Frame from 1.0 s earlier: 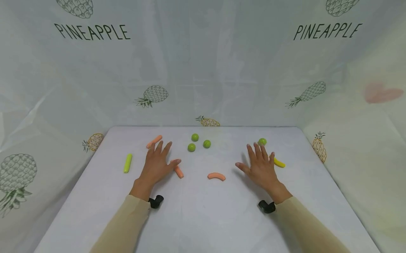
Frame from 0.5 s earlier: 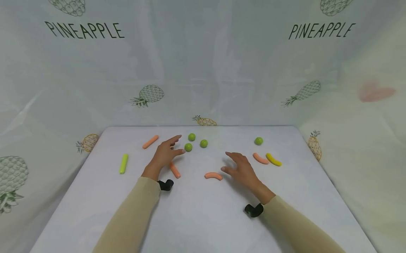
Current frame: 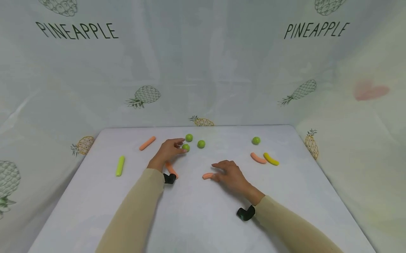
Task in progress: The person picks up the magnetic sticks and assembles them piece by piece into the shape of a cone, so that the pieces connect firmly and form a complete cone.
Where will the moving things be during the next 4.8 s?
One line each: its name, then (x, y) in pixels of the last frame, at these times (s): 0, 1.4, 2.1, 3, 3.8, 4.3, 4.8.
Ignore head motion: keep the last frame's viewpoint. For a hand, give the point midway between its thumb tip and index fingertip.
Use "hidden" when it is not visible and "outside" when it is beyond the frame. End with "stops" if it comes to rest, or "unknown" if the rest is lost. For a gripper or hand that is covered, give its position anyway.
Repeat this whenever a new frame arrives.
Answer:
green magnetic ball: (186, 148) (190, 154) (208, 166) (210, 169) (214, 172) stops
curved pink magnetic stick: (209, 176) (221, 169) (219, 166) (217, 179) (213, 179) (209, 182) (209, 182)
left hand: (186, 146) (193, 156) (211, 168) (213, 170) (214, 178) (212, 185) (212, 185)
right hand: (213, 173) (222, 171) (221, 169) (217, 178) (215, 182) (237, 165) (261, 160)

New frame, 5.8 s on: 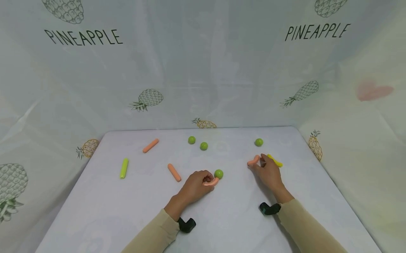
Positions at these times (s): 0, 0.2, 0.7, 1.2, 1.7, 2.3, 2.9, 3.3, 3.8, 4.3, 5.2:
green magnetic ball: (219, 174) (219, 174) (219, 174) (220, 175) (223, 178) (227, 177) stops
curved pink magnetic stick: (212, 183) (212, 183) (212, 183) (213, 184) (214, 183) (219, 185) (222, 186) stops
curved pink magnetic stick: (255, 161) (255, 160) (254, 158) (249, 158) (229, 163) (225, 164) stops
left hand: (215, 186) (215, 186) (215, 186) (216, 186) (217, 187) (219, 189) (222, 191) (224, 191) (208, 163) (195, 137) (191, 144)
right hand: (259, 160) (258, 160) (255, 158) (251, 155) (230, 161) (228, 165) (230, 167) (230, 176) stops

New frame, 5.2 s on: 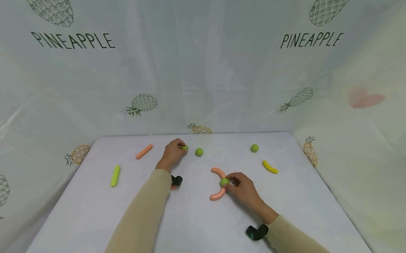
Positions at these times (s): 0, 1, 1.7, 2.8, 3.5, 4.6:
green magnetic ball: (185, 148) (197, 158) (206, 168) stops
left hand: (186, 149) (198, 158) (208, 168) stops
right hand: (226, 185) (226, 185) (227, 185) (224, 177) stops

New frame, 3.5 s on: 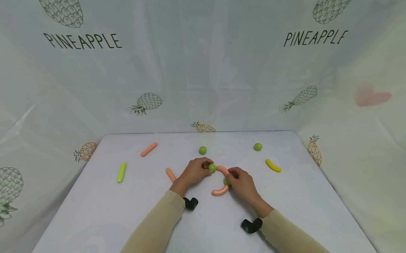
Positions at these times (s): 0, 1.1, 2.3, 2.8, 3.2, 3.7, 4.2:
left hand: (214, 170) (213, 169) (214, 167) (214, 168) (214, 167) (217, 182) (218, 195)
right hand: (228, 175) (227, 174) (230, 181) (230, 182) (230, 183) (228, 185) (226, 187)

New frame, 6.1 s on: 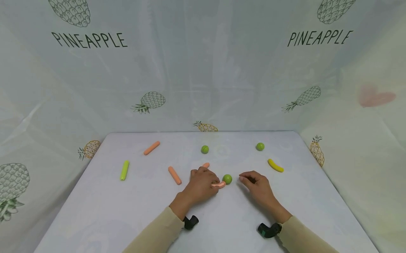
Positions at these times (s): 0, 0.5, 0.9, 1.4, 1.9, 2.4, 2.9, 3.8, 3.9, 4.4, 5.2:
curved yellow magnetic stick: (275, 166) (275, 166) (272, 163) (270, 163) (272, 162) (272, 160) (271, 159) (255, 162) (250, 163) (232, 168) (228, 170)
left hand: (220, 188) (223, 190) (223, 189) (223, 190) (223, 190) (223, 189) (223, 189) (222, 190) (223, 190) (224, 191) (227, 193)
right hand: (243, 180) (264, 167) (276, 163) (273, 167) (275, 161) (273, 162) (272, 160) (259, 159) (254, 160) (234, 165) (231, 170)

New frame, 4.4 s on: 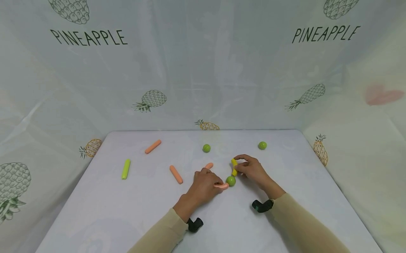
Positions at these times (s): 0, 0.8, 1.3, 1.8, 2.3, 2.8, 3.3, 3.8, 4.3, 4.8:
green magnetic ball: (207, 148) (207, 148) (207, 148) (207, 148) (207, 148) (207, 148) (208, 148) (209, 152) (213, 154) (217, 164)
curved pink magnetic stick: (207, 167) (208, 171) (208, 171) (209, 172) (209, 176) stops
left hand: (226, 191) (229, 193) (230, 192) (229, 191) (212, 162) (207, 145) (210, 149) (211, 151) (214, 155) (220, 166)
right hand: (236, 165) (233, 169) (236, 170) (233, 183) stops

